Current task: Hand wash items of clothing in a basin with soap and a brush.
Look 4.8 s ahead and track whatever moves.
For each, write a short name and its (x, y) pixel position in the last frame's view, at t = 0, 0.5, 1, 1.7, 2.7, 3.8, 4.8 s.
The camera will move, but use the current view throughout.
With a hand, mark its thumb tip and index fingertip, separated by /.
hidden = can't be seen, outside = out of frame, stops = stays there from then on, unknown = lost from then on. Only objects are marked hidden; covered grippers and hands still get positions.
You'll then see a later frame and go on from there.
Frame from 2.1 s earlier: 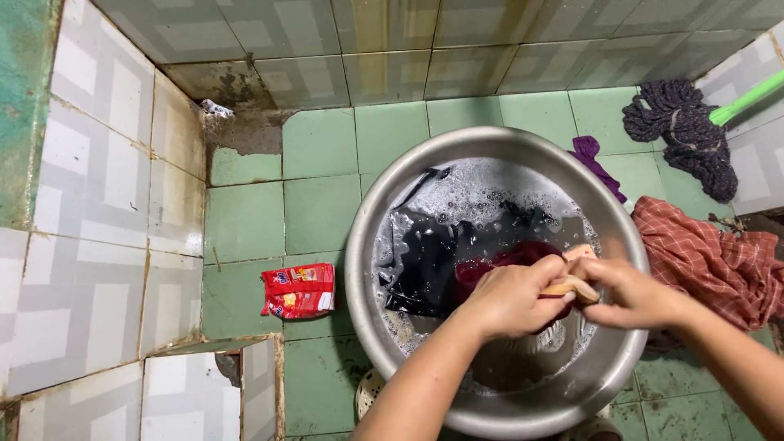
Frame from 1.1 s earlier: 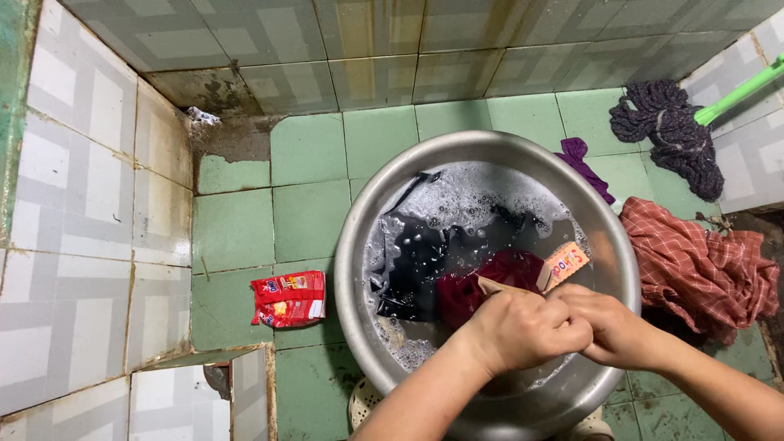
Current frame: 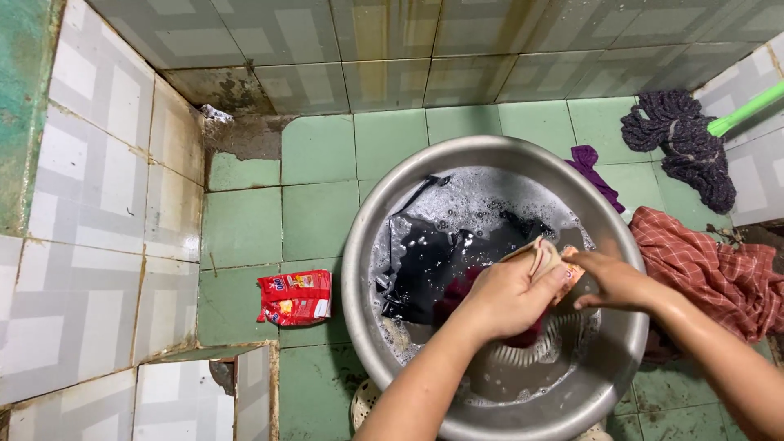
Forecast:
maroon garment with beige trim: (514, 300) (570, 247) (517, 305) (516, 293) (514, 290) (565, 310) (516, 261)
left hand: (564, 274)/(561, 270) (570, 221)/(549, 200) (510, 263)/(503, 267) (545, 280)/(571, 271) (505, 263)/(528, 267) (474, 275)/(518, 246) (468, 250)/(463, 255)
right hand: (576, 309)/(565, 255) (586, 241)/(581, 238) (531, 344)/(521, 336) (579, 269)/(585, 263) (567, 340)/(569, 341) (643, 301)/(626, 274) (594, 231)/(578, 253)

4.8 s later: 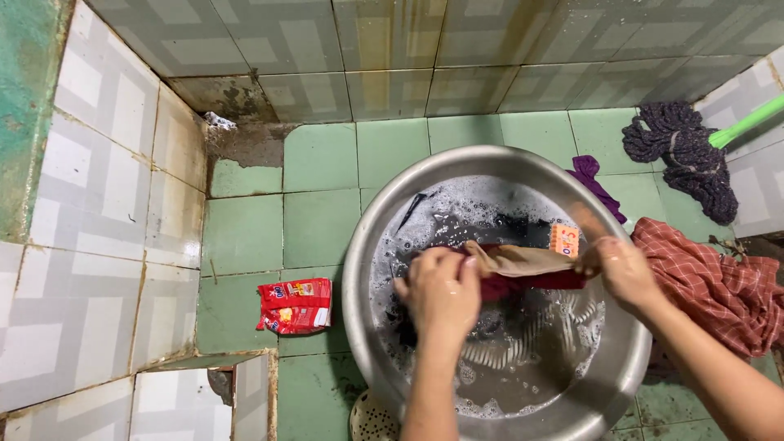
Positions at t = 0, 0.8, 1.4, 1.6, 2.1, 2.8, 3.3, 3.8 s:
maroon garment with beige trim: (521, 269) (470, 274) (485, 301) (496, 309) (502, 306) (537, 281) (603, 325) (537, 310)
left hand: (473, 258)/(467, 263) (522, 293)/(517, 308) (553, 292)/(578, 277) (540, 295)/(575, 279) (512, 279)/(548, 292) (486, 280)/(536, 260) (458, 292)/(513, 256) (492, 266)/(528, 276)
right hand: (599, 241)/(583, 262) (591, 247)/(574, 263) (550, 330)/(554, 325) (554, 319)/(540, 297) (575, 333)/(573, 345) (547, 317)/(571, 274) (682, 332)/(667, 275) (523, 360)/(530, 315)

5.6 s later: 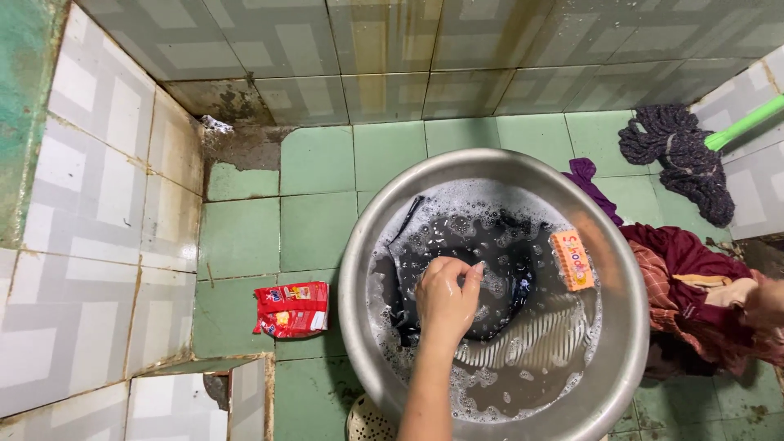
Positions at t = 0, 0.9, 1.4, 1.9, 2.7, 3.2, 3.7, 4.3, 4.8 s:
maroon garment with beige trim: (701, 279) (689, 297) stops
black garment: (472, 269) (461, 274) (494, 295) (539, 310) (482, 323) (543, 320) (625, 304) (487, 301) (506, 298)
black and white striped garment: (533, 341) (533, 341) (546, 306) (564, 335) (519, 330) stops
left hand: (480, 265)/(468, 278) (460, 284)/(447, 274) (477, 317)/(462, 278) (466, 271)/(467, 268) (461, 267)/(477, 266) (483, 269)/(467, 253) (529, 311)/(521, 281) (513, 281)/(505, 285) (501, 282)/(481, 284)
right hand: (725, 294)/(727, 276) (521, 337)/(515, 311) (567, 287)/(561, 283) (670, 280)/(662, 292) (518, 325)/(511, 312) (648, 269)/(622, 265) (720, 271)/(691, 259) (552, 291)/(547, 277) (572, 288)/(567, 267)

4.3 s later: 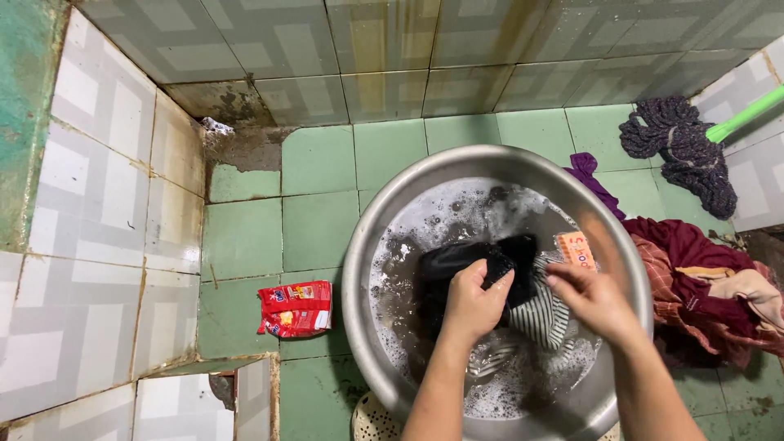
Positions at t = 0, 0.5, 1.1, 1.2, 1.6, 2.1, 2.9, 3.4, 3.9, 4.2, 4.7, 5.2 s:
black garment: (478, 276) (505, 276) (582, 272) (534, 280) (475, 272) (434, 264) (484, 277) (479, 274) (541, 275) (501, 276) (496, 269) (492, 266)
orange scrub brush: (576, 254) (576, 254) (576, 254) (562, 243) (548, 232) (548, 236) (528, 247) (603, 245) (602, 250) (601, 253) (522, 299) (588, 284)
left hand: (513, 274)/(505, 277) (500, 274)/(481, 276) (559, 319)/(557, 297) (493, 278)/(486, 271) (466, 269)/(452, 284) (460, 270)/(433, 292) (529, 328)/(522, 318) (419, 267)/(429, 262) (422, 264)/(428, 252) (444, 270)/(443, 266) (465, 261)/(463, 249) (515, 292)/(521, 283)
right hand: (552, 284)/(548, 270) (573, 281)/(567, 260) (661, 261)/(662, 235) (627, 234)/(621, 217) (557, 254)/(558, 228) (549, 263)/(554, 231) (548, 268)/(529, 269) (605, 239)/(588, 220) unknown

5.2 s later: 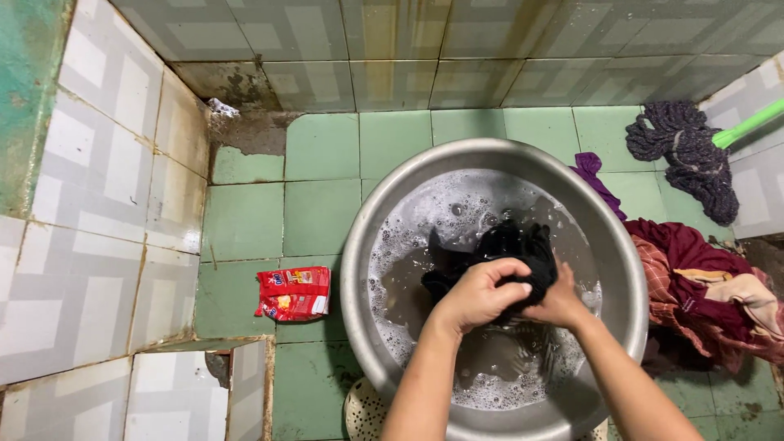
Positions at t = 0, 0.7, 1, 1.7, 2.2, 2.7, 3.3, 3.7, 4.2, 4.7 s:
black garment: (502, 263) (557, 261) (501, 262) (502, 262) (509, 266) (510, 265) (495, 262) (510, 267) (541, 265) (506, 283)
orange scrub brush: (606, 286) (754, 260) (567, 260) (464, 272) (478, 283) (488, 280) (545, 281) (576, 236) (671, 197) (559, 220)
left hand: (524, 290)/(530, 282) (466, 244)/(469, 237) (448, 263)/(445, 259) (424, 277)/(426, 272) (425, 277)/(423, 277) (426, 276)/(437, 277) (461, 303)/(455, 296) (448, 285)/(437, 274) (456, 302)/(456, 296) (448, 295)/(446, 291)
right hand: (522, 311)/(530, 277) (716, 277)/(723, 246) (561, 280)/(573, 251) (482, 310)/(470, 275) (494, 318)/(494, 278) (506, 315)/(496, 281) (545, 293)/(557, 283) (587, 254)/(595, 232) (682, 207)/(665, 199) (555, 245)/(578, 226)

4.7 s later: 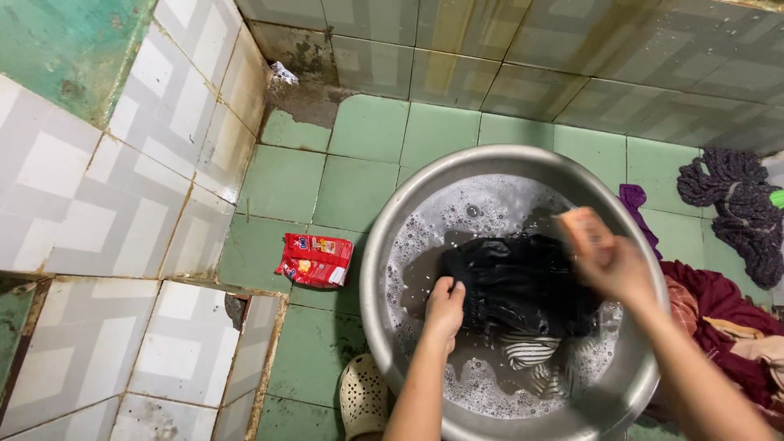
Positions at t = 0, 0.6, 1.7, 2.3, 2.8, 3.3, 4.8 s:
black garment: (521, 284) (495, 268) (514, 267) (594, 286) (606, 297) (559, 280) (562, 293)
orange scrub brush: (586, 236) (526, 280) (625, 288) outside outside (511, 284) (492, 297)
left hand: (461, 283)/(460, 280) (434, 295)/(440, 298) (472, 298)/(469, 261) (509, 290)/(514, 261) (524, 255)/(524, 252) (475, 255)/(473, 260) (479, 269)/(479, 275)
right hand: (577, 260)/(604, 246) (523, 303)/(532, 293) (621, 303)/(625, 279) outside outside (509, 302)/(532, 278) (506, 314)/(519, 294)

